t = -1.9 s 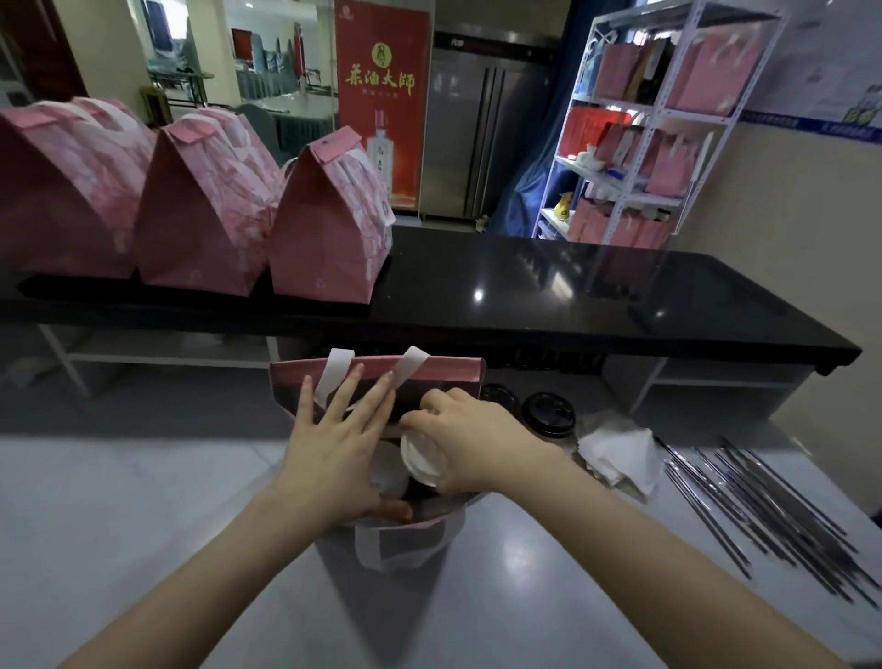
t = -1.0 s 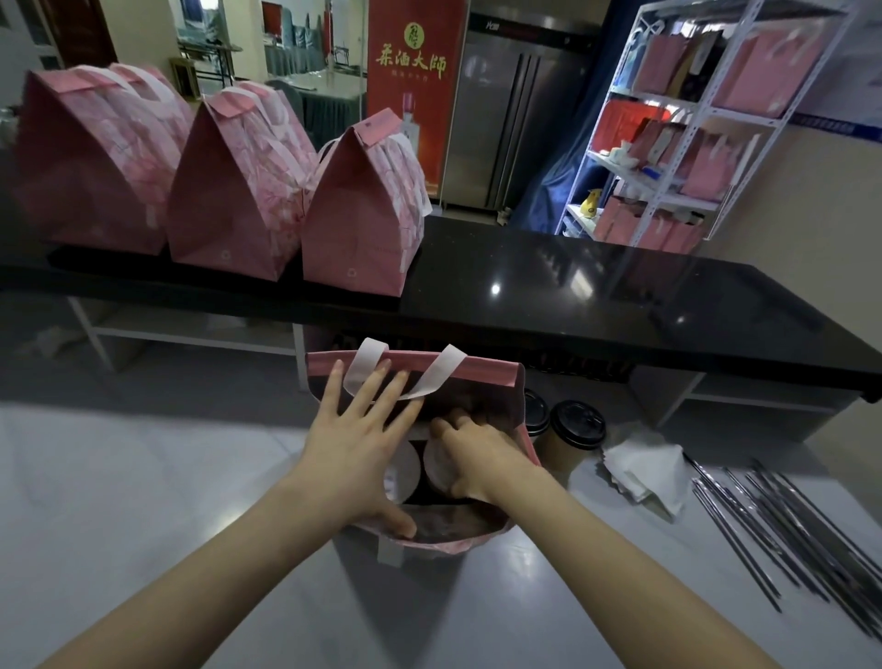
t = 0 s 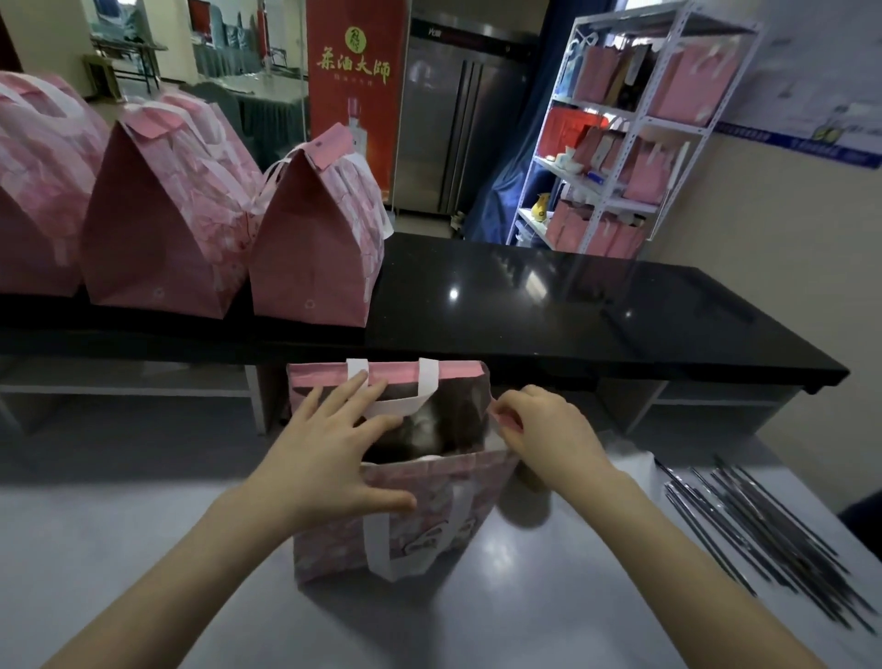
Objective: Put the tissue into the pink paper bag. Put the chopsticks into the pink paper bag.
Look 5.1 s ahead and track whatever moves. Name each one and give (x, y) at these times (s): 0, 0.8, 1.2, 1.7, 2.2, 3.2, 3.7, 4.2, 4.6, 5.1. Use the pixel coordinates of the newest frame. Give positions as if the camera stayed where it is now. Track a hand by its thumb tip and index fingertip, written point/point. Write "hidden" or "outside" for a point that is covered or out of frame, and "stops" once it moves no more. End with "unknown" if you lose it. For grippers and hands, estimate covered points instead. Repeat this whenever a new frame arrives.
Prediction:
pink paper bag with white handles: (400, 483) (331, 490) (331, 490) (331, 490) (331, 490) (331, 490) (382, 492) (382, 482) (270, 488) (270, 488)
white tissue: (634, 469) (634, 469) (637, 482) (617, 485) (636, 468) (483, 380) (388, 460) (403, 450) (379, 456) (379, 456)
left hand: (421, 492)/(409, 401) (664, 469)/(653, 452) (635, 471)/(617, 446) (616, 463)/(612, 457) (647, 460)/(644, 455) (485, 386)/(491, 353) (386, 509)/(357, 387) (402, 448)/(363, 360) (613, 445)/(614, 441) (725, 520)/(728, 511)
right hand: (499, 416)/(494, 405) (646, 448)/(630, 443) (652, 473)/(630, 447) (632, 471)/(619, 452) (663, 455)/(655, 440) (528, 360)/(525, 348) (418, 433)/(407, 424) (444, 422)/(436, 404) (628, 458)/(620, 455) (740, 545)/(749, 525)

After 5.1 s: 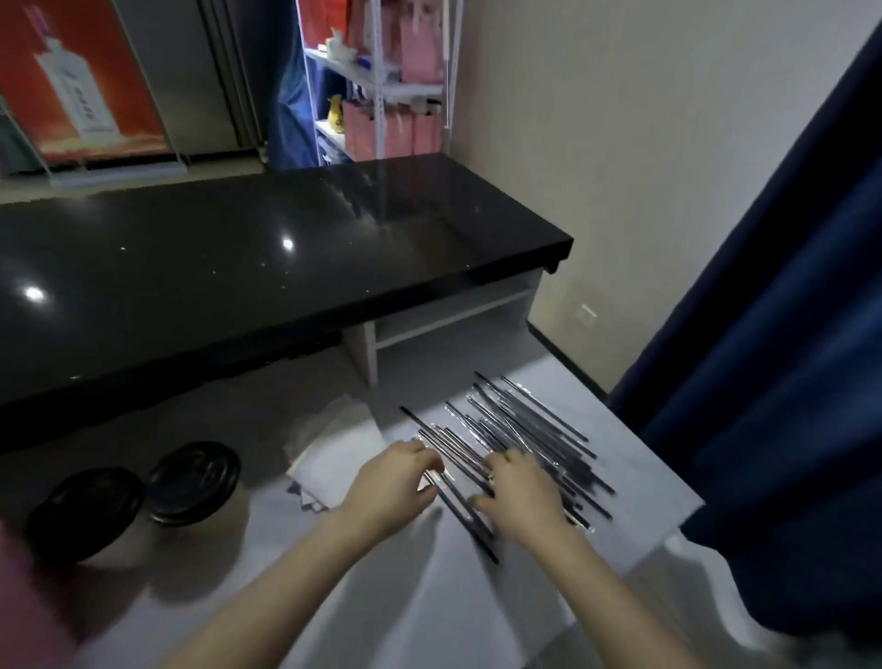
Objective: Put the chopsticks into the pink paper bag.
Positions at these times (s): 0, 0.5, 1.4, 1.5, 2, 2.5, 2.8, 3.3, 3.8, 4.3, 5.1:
pink paper bag with white handles: (25, 607) (25, 607) (25, 607) (25, 607) (25, 607) (25, 607) outside outside outside outside outside
wrapped dark chopsticks: (458, 458) (483, 457) (436, 463) (396, 467) outside outside outside hidden hidden hidden hidden
left hand: (434, 481)/(444, 465) (464, 451)/(461, 438) (420, 460)/(420, 441) (391, 479)/(388, 449) outside outside outside outside outside outside outside
right hand: (469, 492)/(485, 459) (508, 474)/(504, 469) (469, 482)/(446, 465) (443, 485)/(414, 466) outside outside outside outside outside outside outside

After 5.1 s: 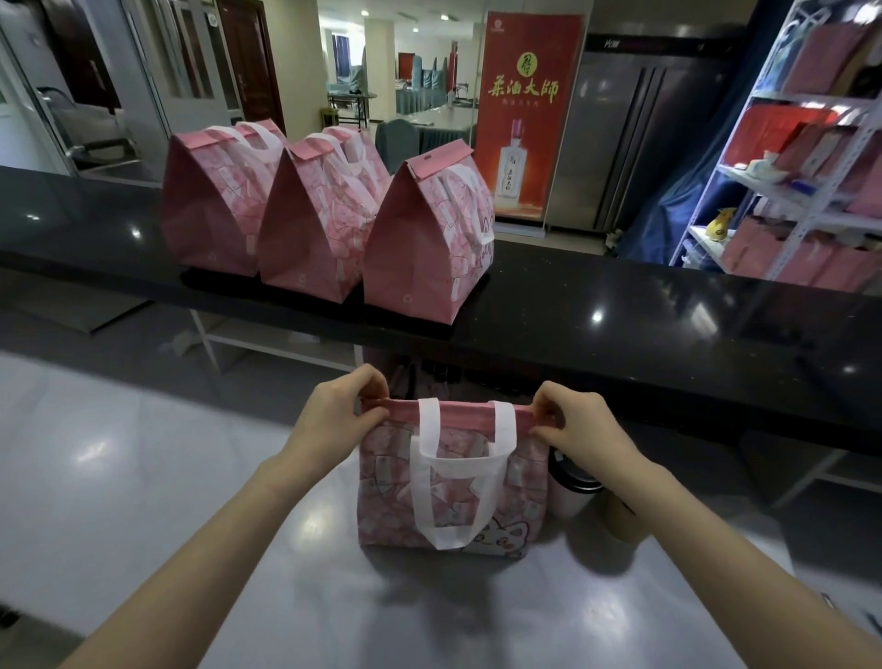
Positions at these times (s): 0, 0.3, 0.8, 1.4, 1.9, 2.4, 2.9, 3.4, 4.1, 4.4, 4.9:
pink paper bag with white handles: (451, 476) (450, 475) (452, 480) (453, 481) (453, 479) (440, 481) (415, 487) (410, 553) (367, 537) (191, 475) outside
left hand: (387, 412)/(385, 401) (386, 408)/(390, 399) (449, 414)/(450, 390) (458, 409)/(454, 400) (451, 411)/(446, 394) (356, 425)/(351, 422) (338, 481)/(318, 487) (383, 612)/(356, 654) outside/(283, 583) (75, 598)/(58, 513) outside
right hand: (535, 433)/(536, 419) (538, 424)/(537, 420) (489, 416)/(484, 389) (481, 414)/(470, 405) (480, 408)/(483, 398) (512, 406)/(507, 404) (470, 436)/(486, 374) (436, 635)/(437, 620) outside/(367, 584) (146, 606)/(121, 488) outside

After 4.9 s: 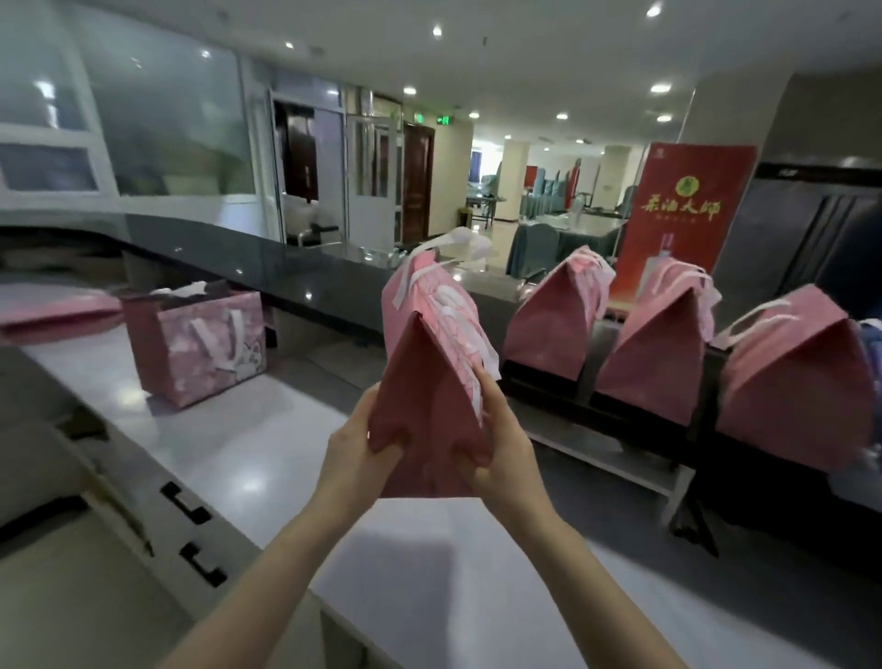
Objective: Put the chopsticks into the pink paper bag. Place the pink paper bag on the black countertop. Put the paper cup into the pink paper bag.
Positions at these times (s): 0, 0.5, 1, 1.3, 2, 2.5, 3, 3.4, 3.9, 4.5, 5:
pink paper bag with white handles: (431, 379) (428, 286) (449, 289) (463, 287) (471, 282) stops
pink paper bag with white handles: (197, 345) (197, 345) (197, 345) (197, 345) (197, 345) (197, 345) (191, 334) (191, 332) (265, 352) (547, 561) outside
left hand: (403, 436)/(398, 381) (408, 314)/(406, 279) (428, 304)/(430, 274) (436, 309)/(443, 277) (416, 302)/(419, 287) (233, 307)/(234, 302) (178, 306)/(176, 295) (160, 318)/(167, 316) (230, 312)/(233, 306) (500, 463)/(500, 455) (816, 610)/(812, 602)
right hand: (461, 456)/(474, 366) (440, 332)/(460, 266) (444, 321)/(465, 277) (459, 321)/(477, 276) (437, 309)/(443, 285) (283, 313)/(280, 306) (213, 311)/(199, 291) (230, 305)/(225, 310) (301, 319)/(297, 321) (613, 545)/(611, 540) outside

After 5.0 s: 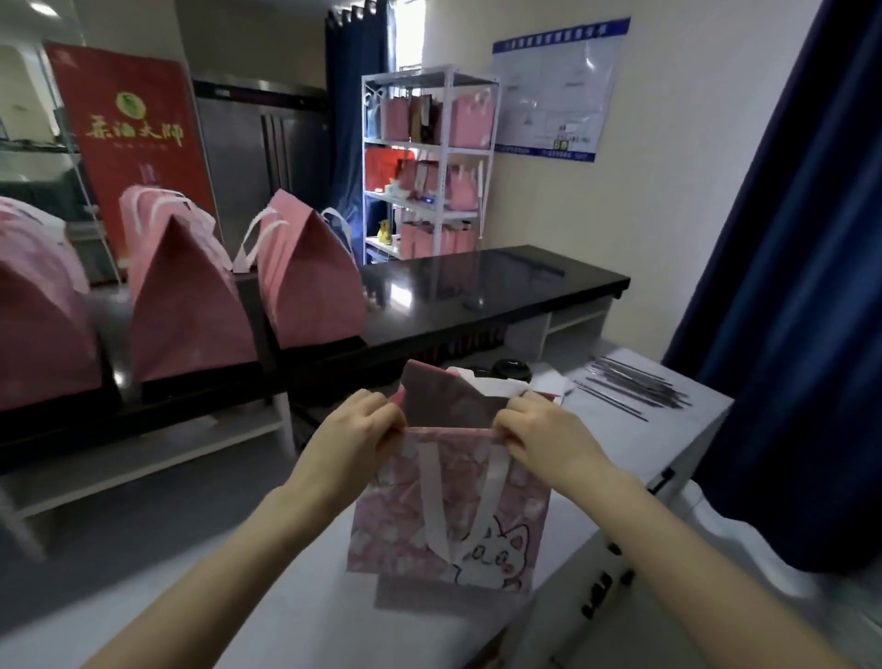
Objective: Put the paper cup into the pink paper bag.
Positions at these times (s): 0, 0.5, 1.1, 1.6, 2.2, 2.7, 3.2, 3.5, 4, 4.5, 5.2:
pink paper bag with white handles: (452, 490) (391, 438) (377, 454) (360, 469) (375, 461) (385, 459) (377, 466) (385, 466) (395, 463) stops
white paper cup with black lid: hidden hidden hidden (496, 375) (498, 377) (517, 323) (476, 396) (474, 405) (443, 429) (434, 435) (434, 443)
left hand: (400, 439)/(396, 436) (377, 391)/(381, 384) (431, 393)/(424, 374) (398, 384)/(389, 356) (466, 418)/(417, 361) (474, 416)/(425, 360) (457, 429)/(425, 364) (472, 446)/(426, 368) (479, 454)/(417, 374) (473, 450)/(414, 372) (453, 452)/(405, 369)
right hand: (503, 432)/(496, 430) (455, 370)/(449, 368) (488, 359)/(479, 354) (487, 382)/(460, 359) (501, 396)/(465, 372) (518, 347)/(476, 315) (476, 417)/(441, 381) (475, 428)/(437, 392) (445, 442)/(403, 411) (436, 453)/(394, 421) (438, 457)/(397, 434)

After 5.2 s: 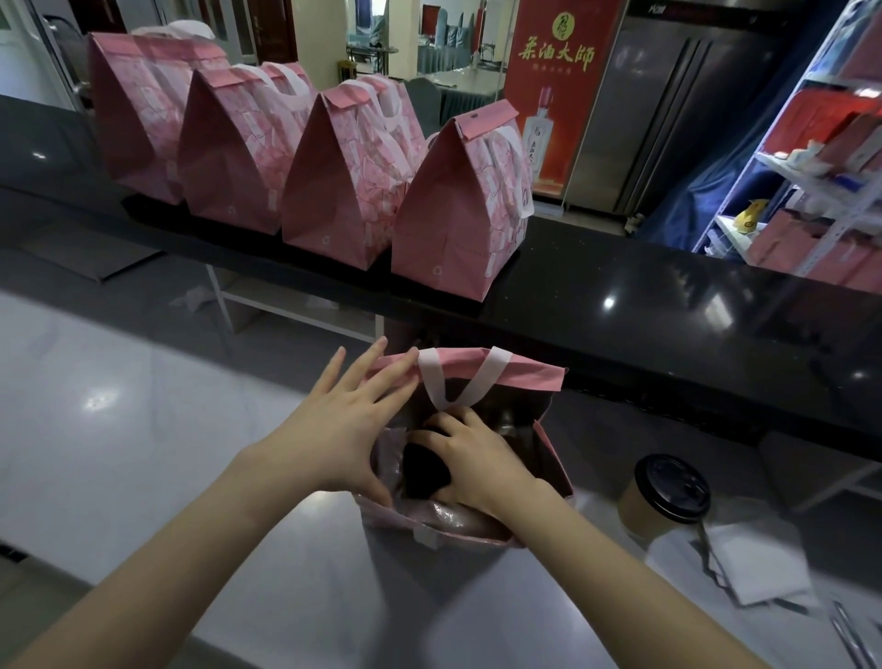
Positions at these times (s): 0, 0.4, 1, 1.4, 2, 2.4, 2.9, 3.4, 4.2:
pink paper bag with white handles: (466, 458) (459, 457) (493, 454) (493, 461) (486, 459) (483, 461) (474, 460) (477, 462) (483, 466)
white paper cup with black lid: (426, 469) (424, 467) (449, 461) (469, 456) hidden hidden hidden hidden hidden
brown paper cup with black lid: (663, 498) (663, 498) (663, 498) (663, 500) (667, 490) (605, 404) (491, 448) (509, 461) hidden
left hand: (399, 496)/(423, 361) (404, 502)/(416, 367) (493, 482)/(494, 384) (497, 493)/(479, 398) (508, 504)/(505, 392) (511, 500)/(500, 381) (495, 508)/(465, 382) (495, 520)/(471, 394) (484, 519)/(510, 403)
right hand: (427, 487)/(408, 426) (426, 487)/(409, 428) (638, 433)/(633, 412) (647, 505)/(640, 443) (668, 518)/(647, 448) (611, 435)/(579, 335) (508, 454)/(457, 402) (526, 474)/(481, 421) (495, 479)/(466, 431)

